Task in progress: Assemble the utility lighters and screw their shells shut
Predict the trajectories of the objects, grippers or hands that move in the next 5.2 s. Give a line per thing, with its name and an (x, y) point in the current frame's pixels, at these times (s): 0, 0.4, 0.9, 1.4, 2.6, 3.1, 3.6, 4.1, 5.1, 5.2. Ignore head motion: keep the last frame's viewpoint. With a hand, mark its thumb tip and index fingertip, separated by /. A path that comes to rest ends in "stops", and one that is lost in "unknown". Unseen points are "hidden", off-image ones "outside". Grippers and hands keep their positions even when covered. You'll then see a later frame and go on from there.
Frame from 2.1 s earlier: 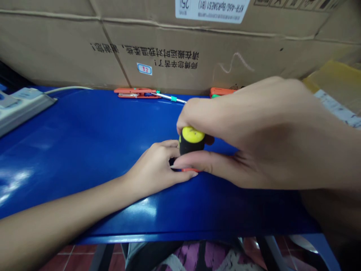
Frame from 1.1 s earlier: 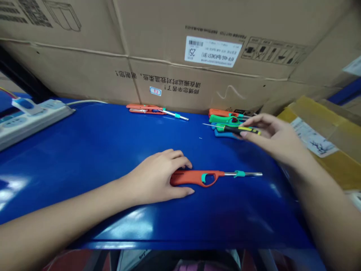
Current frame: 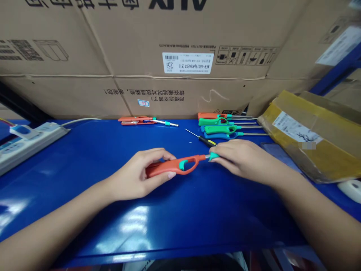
assembled orange utility lighter: (183, 165) (188, 173) (186, 176) (181, 180) (181, 186) (182, 187) stops
left hand: (175, 175)/(178, 168) (183, 176)/(181, 180) (183, 187)/(188, 174) (182, 185)/(175, 188) (181, 190)/(178, 193) (183, 192)/(180, 194) (183, 192)/(177, 198) (183, 193)/(176, 200) (184, 194)/(178, 200) (185, 195)/(179, 201)
right hand: (212, 161)/(212, 161) (207, 168)/(210, 175) (198, 177)/(196, 173) (200, 177)/(196, 177) (198, 185)/(196, 186) (198, 186)/(195, 189) (197, 187)/(195, 189) (198, 187)/(193, 187) (195, 190)/(197, 191) (196, 190)/(200, 194)

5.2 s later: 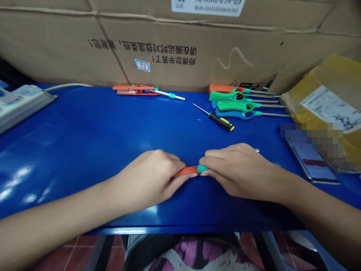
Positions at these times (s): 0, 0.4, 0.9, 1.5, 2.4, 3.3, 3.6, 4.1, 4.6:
assembled orange utility lighter: (189, 170) (190, 171) (191, 173) (190, 173) (198, 144) (239, 91) (237, 97) stops
orange lighter shell half (cover): (133, 87) (133, 87) (133, 87) (133, 87) (133, 87) (133, 87) (133, 87) (138, 87) (119, 109)
orange lighter shell half (base): (138, 93) (138, 93) (138, 93) (138, 93) (138, 93) (138, 93) (138, 93) (141, 92) (124, 116)
metal nozzle tube with wired igniter: (171, 96) (171, 96) (171, 96) (171, 96) (171, 96) (171, 96) (171, 96) (171, 94) (160, 109)
left hand: (192, 176)/(184, 181) (196, 177)/(182, 186) (195, 177)/(187, 183) (194, 177)/(187, 182) (188, 151)/(181, 153) (230, 96)/(230, 85) (218, 83)/(214, 79) (140, 95)/(141, 86) (124, 119)/(123, 110)
right hand: (205, 172)/(208, 175) (210, 172)/(209, 175) (215, 172)/(217, 177) (211, 170)/(210, 175) (217, 144)/(214, 143) (221, 127)/(217, 123) (223, 129)/(217, 125) (219, 132)/(215, 124) (221, 132)/(215, 122)

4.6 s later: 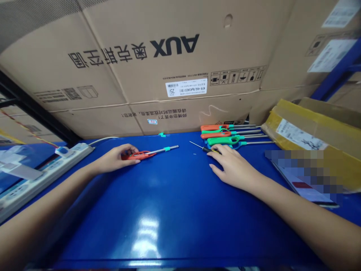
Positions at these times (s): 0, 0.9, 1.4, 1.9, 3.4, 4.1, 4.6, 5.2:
orange lighter shell half (cover): (137, 154) (177, 171) stops
orange lighter shell half (base): (140, 158) (191, 205) stops
metal nozzle tube with wired igniter: (165, 150) (206, 184) (194, 183) (198, 183) (203, 187) (217, 181) (213, 172) (207, 176)
green lighter trigger: (162, 135) (162, 135) (162, 135) hidden (189, 186) stops
clear lighter gas tank: (143, 142) (143, 142) (143, 142) (143, 142) (173, 192) (176, 197) (173, 195) hidden
left hand: (140, 161)/(139, 154) (184, 171)/(177, 179) (177, 159)/(179, 154) unknown
right hand: (212, 163)/(207, 156) (212, 186)/(214, 188) (206, 200)/(201, 192) (206, 198)/(205, 193) (207, 204)/(218, 202) (215, 186)/(221, 183) (210, 179)/(213, 179) (214, 179)/(208, 181)

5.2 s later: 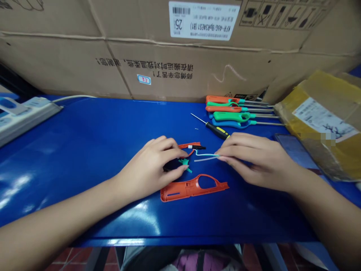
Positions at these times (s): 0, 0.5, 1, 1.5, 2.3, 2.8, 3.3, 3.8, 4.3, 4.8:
metal nozzle tube with wired igniter: (218, 156) (213, 173) (221, 183) (220, 184) (220, 184) (228, 177) (234, 181) (232, 179) (233, 180) (237, 184)
green lighter trigger: (186, 163) (185, 164) (190, 164) (190, 165) (202, 171) (210, 161) (216, 164) (210, 161) (209, 160) (208, 157)
left hand: (186, 166)/(189, 158) (185, 168)/(188, 161) (185, 166)/(189, 161) (188, 168)/(189, 160) (198, 179)/(201, 166) (195, 183)/(194, 179) (194, 177)/(195, 173) (193, 176)/(194, 173) (194, 176)/(198, 174) (199, 179)/(200, 176)
right hand: (224, 160)/(216, 161) (220, 174)/(218, 178) (216, 188)/(214, 187) (207, 163)/(207, 164) (202, 169)/(196, 159) (211, 166)/(209, 160) (215, 168)/(214, 165) (209, 165)/(206, 163) (209, 164)/(206, 160) (209, 168)/(205, 156)

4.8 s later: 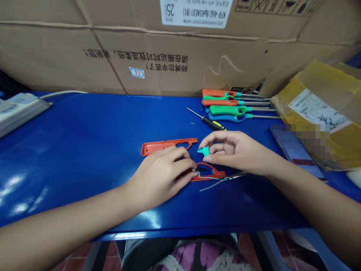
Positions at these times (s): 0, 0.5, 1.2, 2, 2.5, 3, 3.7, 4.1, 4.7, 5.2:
orange lighter shell half (base): (196, 175) (196, 175) (196, 175) (196, 175) (196, 175) (181, 174) (183, 170) stops
metal nozzle tube with wired igniter: (233, 176) (231, 172) (203, 167) (224, 165) (216, 167) (213, 168) (211, 168) (218, 164) (224, 168) hidden
green lighter trigger: (204, 151) (211, 152) (205, 158) (200, 159) (195, 163) (192, 166) (190, 165) (191, 165) stops
left hand: (195, 173)/(196, 170) (190, 166)/(193, 163) (188, 167)/(190, 164) (187, 164)/(187, 161) (184, 165)/(186, 165) (180, 183)/(183, 170) (180, 174)/(182, 172) (182, 173)/(182, 171) (181, 173)/(183, 172) (182, 176)/(181, 176)
right hand: (205, 161)/(202, 150) (210, 164)/(205, 152) (205, 169)/(199, 158) (201, 167)/(194, 159) (198, 168)/(193, 166) (196, 170)/(190, 165) (192, 169)/(188, 164) (201, 165)/(199, 165) (211, 173)/(206, 172) (207, 172)/(202, 175)

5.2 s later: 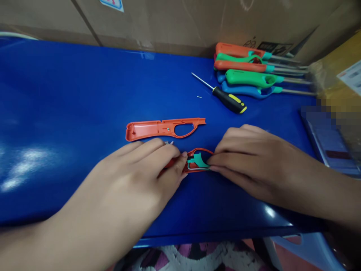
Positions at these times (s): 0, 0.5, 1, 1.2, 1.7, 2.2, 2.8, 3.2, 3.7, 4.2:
orange lighter shell half (base): (186, 163) (187, 164) (187, 165) (186, 166) (192, 169) (189, 169) (191, 168) (191, 168) (190, 167) (190, 165)
metal nozzle tube with wired igniter: hidden hidden hidden (239, 166) (246, 164) (244, 162) (241, 160) (242, 158) stops
green lighter trigger: (198, 160) (198, 160) (198, 160) (198, 160) (205, 165) (202, 162) (202, 168) stops
left hand: (182, 176)/(181, 172) (184, 178)/(188, 167) (185, 176)/(193, 158) (187, 173)/(194, 156) (191, 177)/(203, 159) (191, 173)/(208, 155) (198, 174)/(208, 162) (199, 174)/(205, 165) (199, 173)/(206, 162) (200, 172)/(212, 151)
right hand: (218, 169)/(210, 171) (218, 168)/(214, 170) (215, 171)/(213, 173) (213, 168)/(211, 169) (209, 164)/(210, 168) (205, 162)/(210, 170) (214, 170)/(214, 160) (212, 167)/(214, 163) (213, 168)/(214, 162) (213, 166)/(212, 161)

